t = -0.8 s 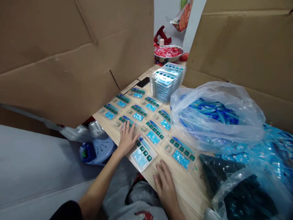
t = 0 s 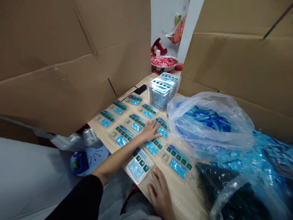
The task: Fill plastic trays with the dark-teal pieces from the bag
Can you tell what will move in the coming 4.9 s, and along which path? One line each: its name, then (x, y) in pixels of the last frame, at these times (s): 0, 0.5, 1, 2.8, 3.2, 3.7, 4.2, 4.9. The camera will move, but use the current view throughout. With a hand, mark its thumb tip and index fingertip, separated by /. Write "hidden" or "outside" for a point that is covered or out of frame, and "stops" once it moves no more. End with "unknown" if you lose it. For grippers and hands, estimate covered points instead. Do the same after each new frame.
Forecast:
left hand: (161, 134)/(160, 124) (139, 107)/(137, 104) (125, 108)/(120, 105) (180, 200)/(193, 206) outside outside outside outside
right hand: (151, 185)/(152, 172) (152, 185)/(153, 172) (151, 184)/(151, 172) outside outside outside outside outside

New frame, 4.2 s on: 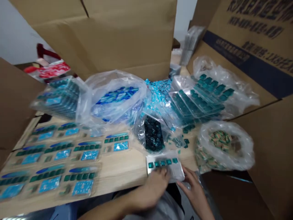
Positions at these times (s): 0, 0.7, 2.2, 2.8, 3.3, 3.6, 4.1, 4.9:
clear plastic tray with five teal pieces: (165, 167) (162, 170) (118, 108) stops
left hand: (167, 179)/(169, 180) (158, 188)/(163, 189) (149, 140)/(155, 126) (145, 124)/(148, 119) (138, 129)/(136, 133) (135, 121)/(133, 126) (134, 122)/(135, 118) (145, 132)/(147, 126)
right hand: (178, 178)/(177, 167) (177, 173)/(178, 164) (162, 175)/(159, 166) (179, 173)/(176, 164) (147, 126)/(141, 125) (139, 132)/(136, 121) (150, 133)/(145, 133) (151, 128)/(148, 121)

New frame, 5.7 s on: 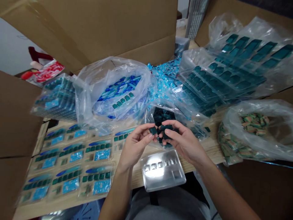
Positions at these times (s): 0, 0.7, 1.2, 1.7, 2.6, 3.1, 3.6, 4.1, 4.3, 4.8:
handful of dark-teal pieces: (168, 131) (183, 156) (179, 178) (167, 181) (177, 182) (171, 180) (176, 178) (185, 173) (183, 175) (181, 178)
dark-teal piece: (153, 130) (140, 160) (146, 170) (147, 170) (150, 167) (152, 167) (146, 169) stops
dark-teal piece: hidden hidden hidden hidden hidden hidden (158, 177) (155, 164) (159, 164) hidden
left hand: (154, 134)/(154, 125) (136, 163)/(137, 157) (146, 172)/(148, 166) (144, 179)/(147, 170) (150, 173)/(151, 164) (156, 176)/(156, 165) (159, 180)/(160, 172) (161, 169)/(155, 162) (163, 169)/(160, 161) (168, 182)/(174, 172)
right hand: (163, 130)/(162, 125) (174, 157)/(175, 152) (172, 174)/(172, 170) (160, 182)/(161, 174) (171, 182)/(169, 169) (164, 179)/(163, 171) (167, 177)/(166, 169) (181, 171)/(178, 162) (177, 172)/(174, 164) (173, 178)/(172, 169)

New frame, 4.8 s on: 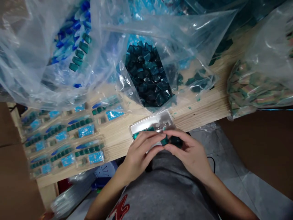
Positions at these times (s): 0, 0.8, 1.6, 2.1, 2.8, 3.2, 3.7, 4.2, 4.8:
handful of dark-teal pieces: (175, 142) (187, 131) (184, 144) (182, 151) hidden hidden hidden hidden hidden
dark-teal piece: (164, 141) (155, 131) hidden hidden hidden hidden hidden (152, 131) (153, 128)
dark-teal piece: hidden hidden (173, 139) (173, 146) (169, 125) (167, 124) (168, 124) (168, 124) (168, 122)
left hand: (160, 148)/(166, 137) (160, 133)/(165, 125) (173, 143)/(178, 131) (172, 151)/(178, 141) (173, 130)/(172, 121) (171, 127)/(169, 120) (173, 127)/(170, 117) (154, 154)/(155, 154) (155, 149)/(153, 154)
right hand: (165, 144)/(163, 134) (182, 132)/(179, 120) (175, 142)/(172, 136) (178, 141)/(174, 144) (188, 130)/(184, 128) (185, 131)/(179, 130) (182, 130)/(176, 129) (187, 134)/(182, 129) (179, 141)/(178, 129)

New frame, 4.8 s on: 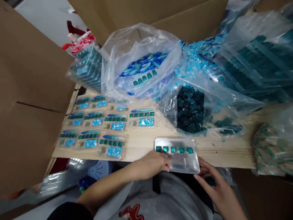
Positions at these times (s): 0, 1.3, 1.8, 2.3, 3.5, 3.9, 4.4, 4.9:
clear plastic tray: (176, 155) (130, 99) (145, 81) stops
dark-teal piece: (159, 149) (123, 114) (135, 84) stops
dark-teal piece: (166, 149) (126, 107) (140, 81) stops
dark-teal piece: (174, 149) (129, 100) (144, 78) stops
dark-teal piece: (190, 150) (139, 81) (155, 73) (153, 74) stops
dark-teal piece: hidden hidden (199, 169) (178, 163) (181, 168) (177, 164) (177, 168) (182, 174)
left hand: (171, 170)/(168, 174) (101, 107)/(101, 108) (144, 96)/(145, 91) (173, 163)/(177, 161) (175, 172)/(177, 170) (175, 168)/(172, 170) (178, 171)/(170, 170) (179, 181)/(182, 176)
right hand: (196, 173)/(196, 161) (202, 170)/(204, 158) (200, 169)/(196, 157) (179, 168)/(182, 150) (182, 172)/(180, 169) (178, 167)/(177, 165) (181, 173)/(176, 170) (183, 175)/(180, 173)

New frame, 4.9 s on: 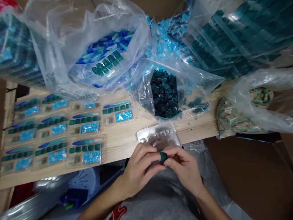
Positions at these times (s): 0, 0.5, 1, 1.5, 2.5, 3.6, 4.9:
dark-teal piece: (163, 158) (162, 159) (168, 131) (171, 130) stops
small bunch of dark-teal pieces: hidden hidden hidden hidden (171, 131) (179, 146) (183, 144)
dark-teal piece: hidden hidden hidden hidden (154, 130) hidden (164, 133)
left hand: (162, 165)/(164, 159) (162, 162)/(163, 162) (148, 140)/(154, 134) (168, 116)/(171, 106) (152, 129)/(161, 122) (166, 141)/(173, 134) (156, 140)/(160, 136)
right hand: (164, 159)/(162, 157) (162, 161)/(157, 156) (175, 135)/(164, 129) (180, 135)/(175, 127) (162, 133)/(159, 122) (174, 148)/(169, 135) (180, 144)/(177, 135)

